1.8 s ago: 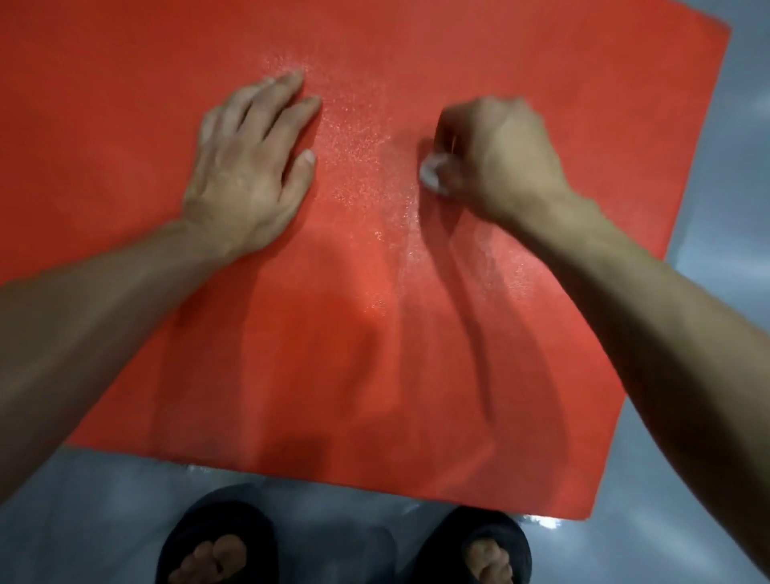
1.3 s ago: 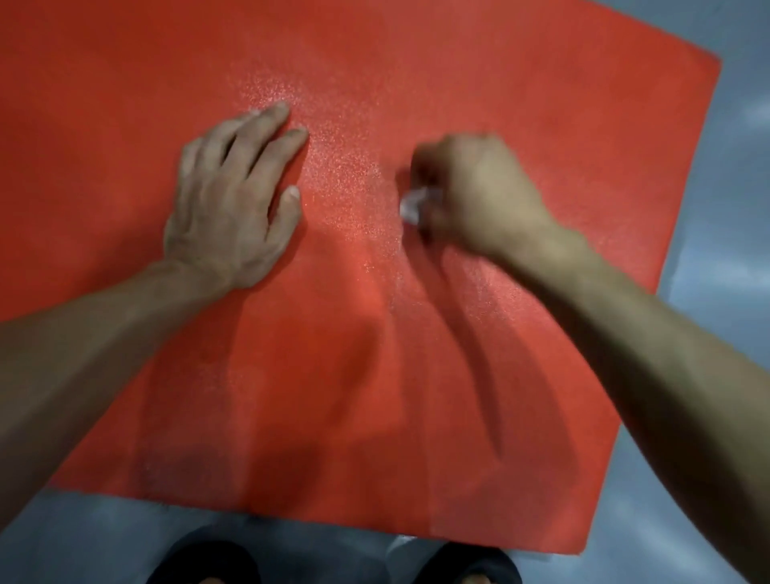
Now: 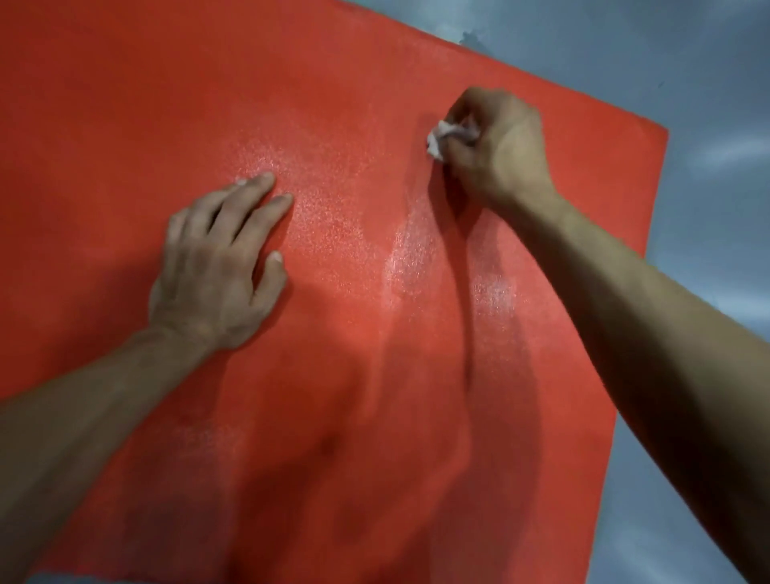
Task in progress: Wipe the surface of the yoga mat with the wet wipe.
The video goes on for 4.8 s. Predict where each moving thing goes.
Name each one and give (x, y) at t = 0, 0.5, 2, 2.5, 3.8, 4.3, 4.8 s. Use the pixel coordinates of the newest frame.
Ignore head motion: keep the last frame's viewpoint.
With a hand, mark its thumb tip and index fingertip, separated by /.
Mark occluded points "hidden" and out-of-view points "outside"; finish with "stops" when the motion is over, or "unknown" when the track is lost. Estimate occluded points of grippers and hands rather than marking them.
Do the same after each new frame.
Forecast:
white wet wipe: (444, 138) (462, 85) (438, 14) outside (403, 124) (395, 151) (378, 207)
right hand: (441, 135)/(443, 137) (458, 80)/(463, 82) outside/(436, 7) outside (398, 123)/(399, 120) (388, 153)/(392, 156) (373, 209)/(376, 214)

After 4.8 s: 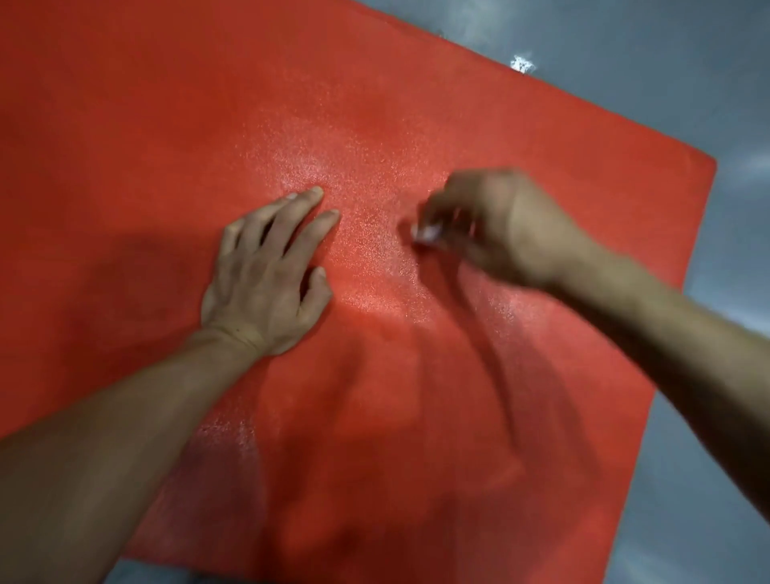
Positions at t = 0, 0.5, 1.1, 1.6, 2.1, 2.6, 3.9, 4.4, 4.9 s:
white wet wipe: (427, 235) (387, 335) (403, 309) (374, 415) (335, 527) outside outside outside outside
left hand: (319, 269)/(324, 209) (320, 269)/(324, 208) (320, 267)/(325, 210) (299, 292)/(307, 242) (177, 441)/(193, 384) (95, 544)/(122, 476) (39, 552)/(52, 503) outside outside
right hand: (423, 237)/(423, 240) (401, 353)/(380, 348) (388, 297)/(399, 297) (369, 420)/(368, 411) (323, 537)/(325, 520) outside outside outside outside

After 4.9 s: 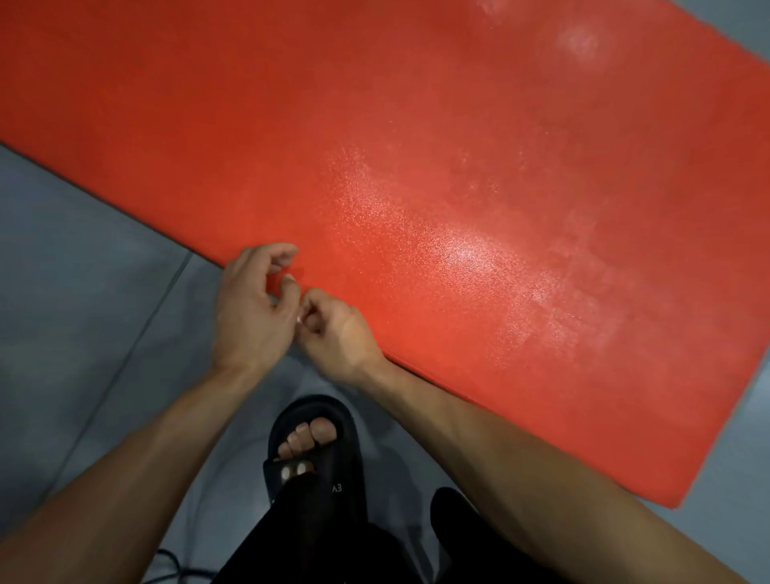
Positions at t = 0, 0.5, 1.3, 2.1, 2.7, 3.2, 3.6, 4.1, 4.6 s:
white wet wipe: (301, 318) (461, 366) (488, 342) (504, 345) (534, 258) (567, 231) (565, 223) (602, 147) (629, 115)
left hand: (285, 277)/(293, 250) (347, 283)/(362, 258) (407, 276)/(419, 255) (418, 265)/(431, 247) (423, 233)/(436, 217) (461, 180)/(449, 187) (474, 145)/(426, 161) (480, 133)/(442, 127) (486, 106)/(452, 96)
right hand: (298, 328)/(305, 325) (468, 380)/(465, 356) (497, 351)/(489, 342) (506, 346)/(500, 344) (536, 258)/(538, 260) (572, 231)/(568, 229) (568, 226)/(567, 220) (598, 152)/(603, 146) (628, 115)/(631, 111)

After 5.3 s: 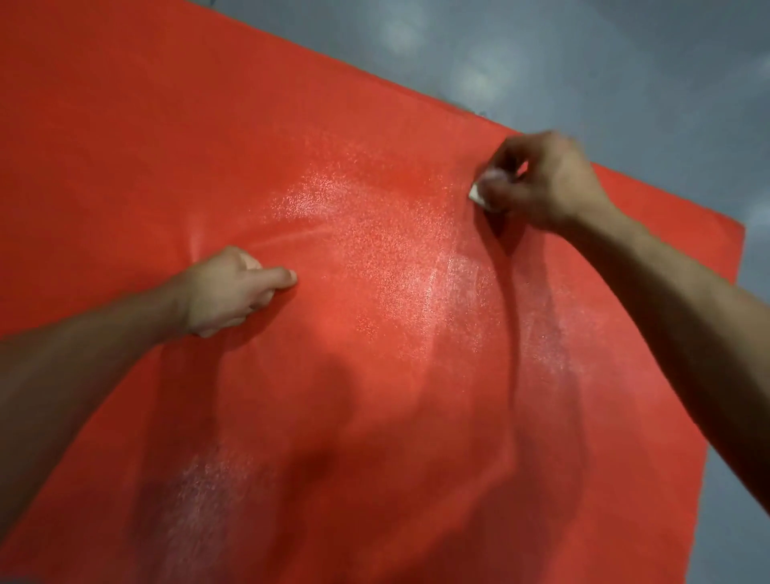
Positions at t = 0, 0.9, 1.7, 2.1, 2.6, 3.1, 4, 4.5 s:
white wet wipe: (485, 190) (564, 158) (440, 114) (532, 135) (489, 88) (468, 130) (431, 236) (415, 349)
right hand: (492, 186)/(489, 184) (565, 130)/(592, 110) (435, 107)/(437, 115) (531, 125)/(533, 138) (500, 78)/(496, 86) (481, 122)/(469, 122) (438, 234)/(426, 241) (421, 347)/(405, 357)

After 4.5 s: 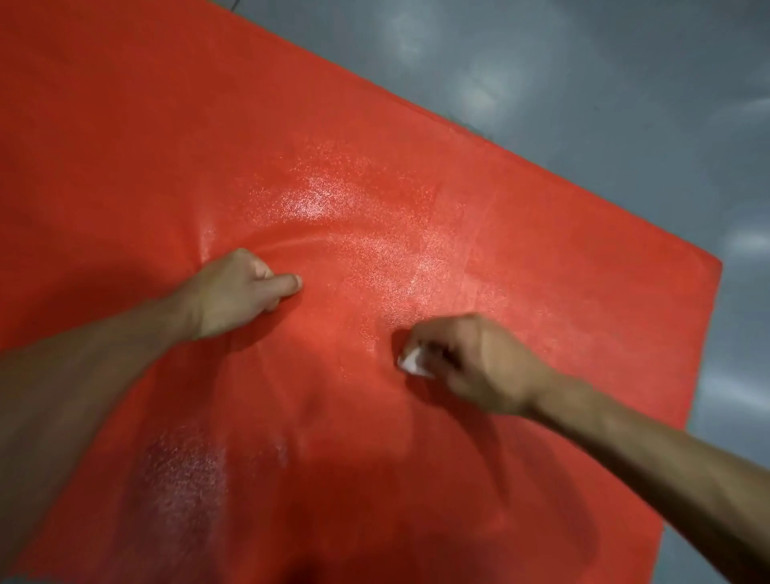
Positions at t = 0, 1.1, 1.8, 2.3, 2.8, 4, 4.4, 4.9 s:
white wet wipe: (416, 361) (380, 373) (427, 289) (371, 431) (336, 545) outside outside outside
left hand: (299, 282)/(261, 311) (300, 279)/(259, 310) (296, 279)/(261, 309) (286, 287)/(240, 321) (231, 371)/(196, 417) (143, 583)/outside outside outside
right hand: (423, 360)/(407, 369) (386, 379)/(374, 370) (414, 280)/(423, 273) (366, 436)/(367, 423) (332, 552)/(330, 550) outside outside outside

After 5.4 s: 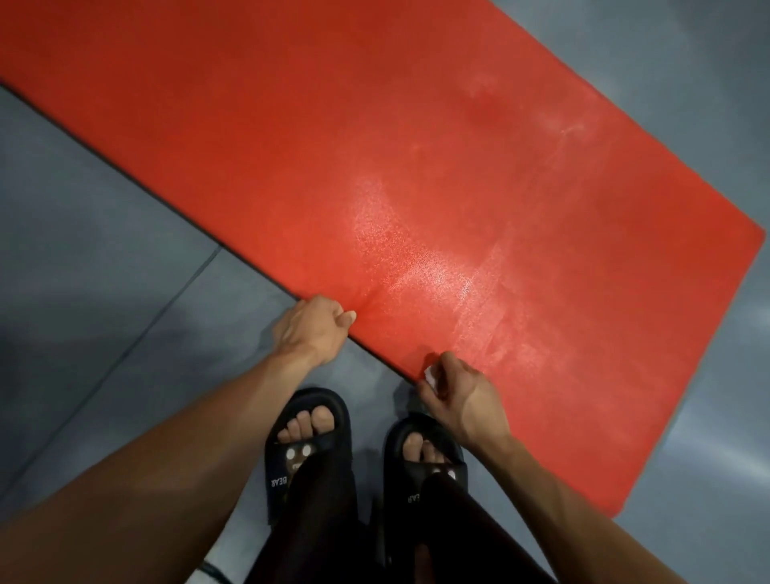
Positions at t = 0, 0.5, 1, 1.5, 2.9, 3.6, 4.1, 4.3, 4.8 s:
white wet wipe: (432, 377) (448, 364) (431, 363) (355, 324) (355, 272) (427, 310) (429, 271) (462, 330) (446, 246)
left hand: (351, 305)/(333, 332) (428, 423)/(454, 383) (400, 395)/(437, 359) (356, 367)/(371, 323) (372, 317)/(363, 269) (430, 350)/(439, 309) (440, 312)/(434, 267) (452, 371)/(472, 328) (462, 286)/(455, 242)
right hand: (422, 380)/(437, 378) (476, 359)/(472, 348) (474, 355)/(469, 346) (463, 355)/(460, 345) (474, 363)/(472, 350) (473, 361)/(471, 348) (483, 366)/(485, 345) (482, 355)/(487, 335) (486, 360)/(491, 339)

